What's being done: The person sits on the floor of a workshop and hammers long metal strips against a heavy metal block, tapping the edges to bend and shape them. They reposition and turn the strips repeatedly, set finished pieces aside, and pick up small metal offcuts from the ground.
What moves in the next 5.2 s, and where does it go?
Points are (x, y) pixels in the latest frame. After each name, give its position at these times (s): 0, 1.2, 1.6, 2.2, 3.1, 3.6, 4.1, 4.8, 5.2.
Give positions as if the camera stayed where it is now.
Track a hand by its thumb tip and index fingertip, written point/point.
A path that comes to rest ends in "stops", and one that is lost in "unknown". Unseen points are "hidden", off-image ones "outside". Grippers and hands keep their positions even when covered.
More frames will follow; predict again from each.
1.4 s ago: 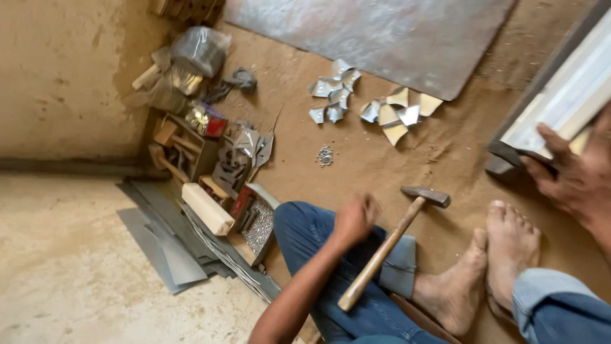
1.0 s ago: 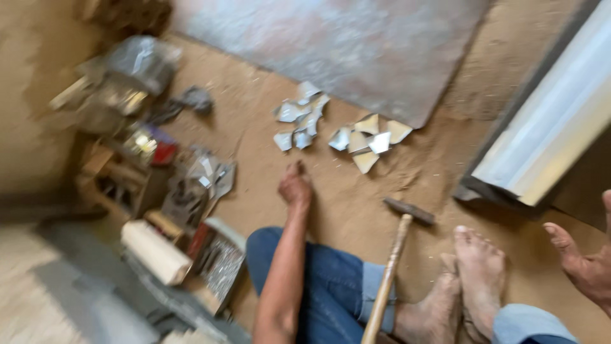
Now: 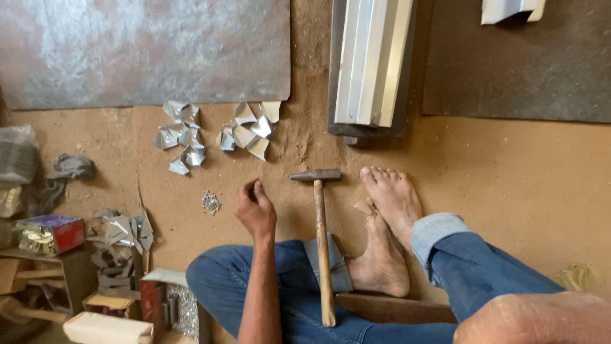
wooden-handled hammer: (323, 239) (323, 239) (323, 239) (323, 239) (323, 239) (320, 220) (294, 179) (283, 135) (289, 212)
long folded metal strip: (372, 59) (372, 59) (372, 59) outside outside outside outside outside (348, 7)
left hand: (257, 183)/(257, 181) (337, 165)/(337, 157) (345, 134)/(341, 128) (374, 128)/(347, 100) (352, 140)/(341, 121) (327, 216)/(312, 194) (316, 193)/(309, 171) (309, 135)/(310, 118) (299, 222)/(292, 202)
right hand: (369, 192)/(369, 174) (422, 228)/(402, 204) (420, 122)/(410, 105) (389, 43)/(386, 66) (351, 153)/(339, 89) (354, 143)/(340, 95) stops

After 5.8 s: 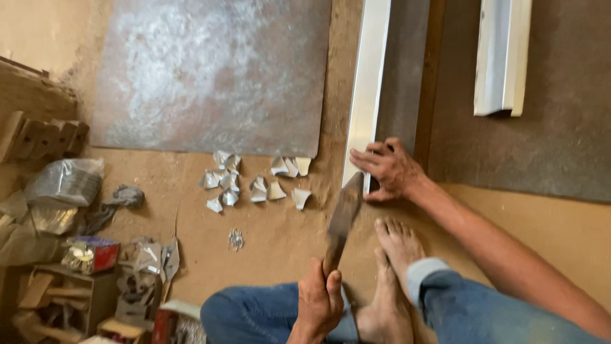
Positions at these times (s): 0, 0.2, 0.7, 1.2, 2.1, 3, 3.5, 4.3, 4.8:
wooden-handled hammer: (332, 260) (335, 242) (325, 236) (330, 234) (313, 249) (321, 277) (314, 261) stops
long folded metal strip: (368, 94) (368, 98) (370, 81) (367, 90) (369, 94) (385, 105) (424, 118) (480, 130) (480, 130)
small folded metal corner piece: (301, 198) (301, 198) (301, 198) (301, 198) (301, 198) (301, 198) (301, 196) (314, 196) hidden
left hand: (335, 264)/(331, 259) (336, 261)/(328, 259) (330, 251)/(321, 248) (333, 232)/(326, 226) (324, 260)/(315, 261) (339, 268)/(330, 264) (314, 205)/(310, 200) (306, 201)/(301, 194) (413, 166)/(412, 154)
right hand: (369, 200)/(355, 159) (365, 201)/(354, 158) (365, 197)/(353, 160) (367, 199)/(352, 159) (332, 159)/(356, 156) (380, 219)/(382, 189) (393, 241)/(388, 225) (386, 236)/(385, 207) unknown

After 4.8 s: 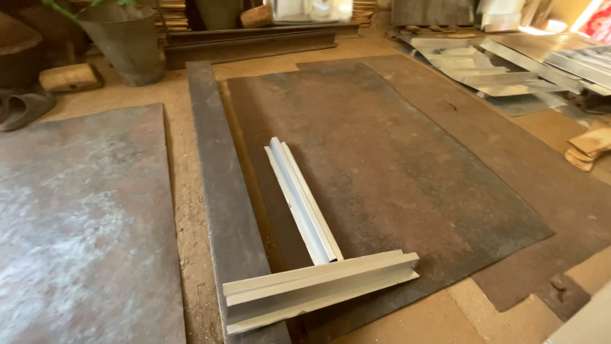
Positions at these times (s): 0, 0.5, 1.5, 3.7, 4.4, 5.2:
long folded metal strip: (320, 290) (320, 290) (316, 300) (253, 257) (274, 265) (273, 282)
left hand: (291, 339)/(286, 328) outside outside outside outside outside

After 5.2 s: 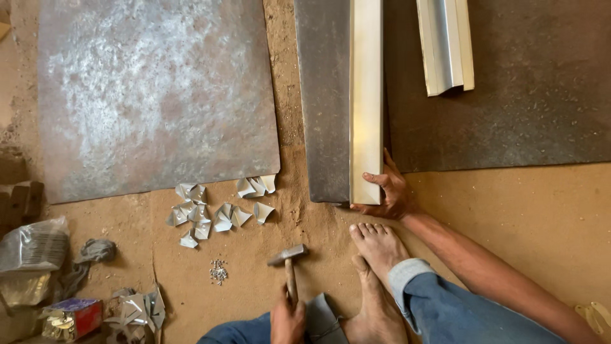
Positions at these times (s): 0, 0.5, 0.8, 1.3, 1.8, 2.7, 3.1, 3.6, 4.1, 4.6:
wooden-handled hammer: (291, 291) (333, 253) (347, 270) (276, 296) (302, 302) (267, 272) stops
long folded metal strip: (368, 100) (363, 98) (363, 104) (362, 93) (363, 98) (340, 110) (340, 110) (340, 110) (346, 103) (297, 117)
left hand: (301, 301)/(281, 280) (333, 265)/(320, 262) (336, 266)/(324, 260) (324, 288)/(323, 274) (325, 284)/(317, 275) (208, 280)/(199, 276) (240, 257)/(233, 253) (333, 192)/(320, 186) (348, 191)/(321, 170) (313, 203)/(304, 186)
right hand: (352, 208)/(365, 176) (353, 204)/(362, 174) (353, 207)/(360, 175) (354, 206)/(353, 168) (356, 211)/(351, 172) (360, 195)/(358, 163) (380, 185)/(386, 147) (383, 173)/(393, 137) (358, 116)/(357, 123) (314, 137)/(319, 143)

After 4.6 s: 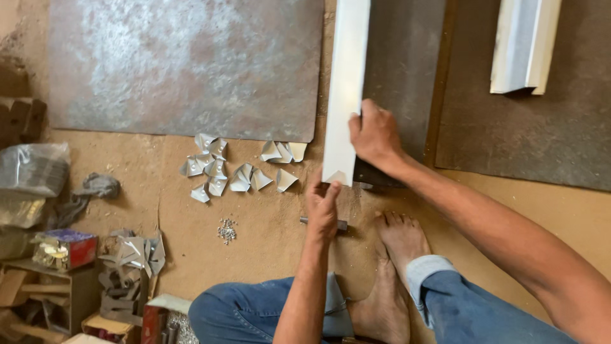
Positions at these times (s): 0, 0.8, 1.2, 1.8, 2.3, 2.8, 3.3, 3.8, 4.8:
wooden-handled hammer: (330, 263) (330, 263) (320, 283) (339, 272) (317, 282) hidden (324, 275) (352, 226) (283, 276)
long folded metal strip: (347, 88) (363, 90) (362, 97) (361, 98) (361, 81) (361, 90) (362, 81) (393, 79) (510, 39)
left hand: (341, 183)/(332, 163) (358, 202)/(337, 181) (324, 282)/(333, 266) (337, 258)/(325, 251) (328, 261)/(322, 246) (308, 278)/(302, 266) (325, 274)/(317, 270) (358, 224)/(345, 229) (304, 240)/(294, 229)
right hand: (355, 114)/(359, 122) (364, 191)/(359, 148) (368, 189)/(356, 147) (372, 193)/(355, 150) (371, 193)/(354, 149) (366, 192)/(352, 148) (332, 154)/(362, 148) (367, 116)/(378, 79) (388, 234)/(384, 218)

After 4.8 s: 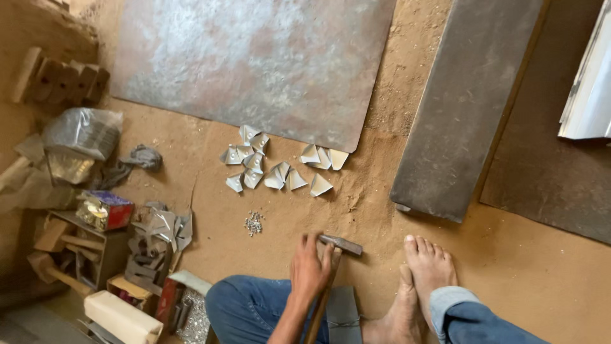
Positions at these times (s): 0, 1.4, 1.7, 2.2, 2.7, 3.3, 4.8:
wooden-handled hammer: (326, 290) (340, 274) stops
long folded metal strip: (592, 81) outside outside outside stops
long folded metal strip: outside outside outside outside (608, 195) (609, 196) (524, 194)
small folded metal corner piece: (321, 185) (329, 219) (329, 220) (329, 216) (379, 228) (436, 230) (379, 161)
left hand: (330, 247)/(320, 234) (335, 225)/(328, 224) (336, 226)/(328, 226) (339, 223)/(333, 222) (393, 239)/(383, 213) (426, 259)/(440, 235) (365, 222)/(347, 200)
right hand: (414, 258)/(413, 241) (561, 111)/outside (568, 102)/outside outside (480, 195)/(474, 217) (433, 256)/(414, 239) (363, 180)/(376, 148)

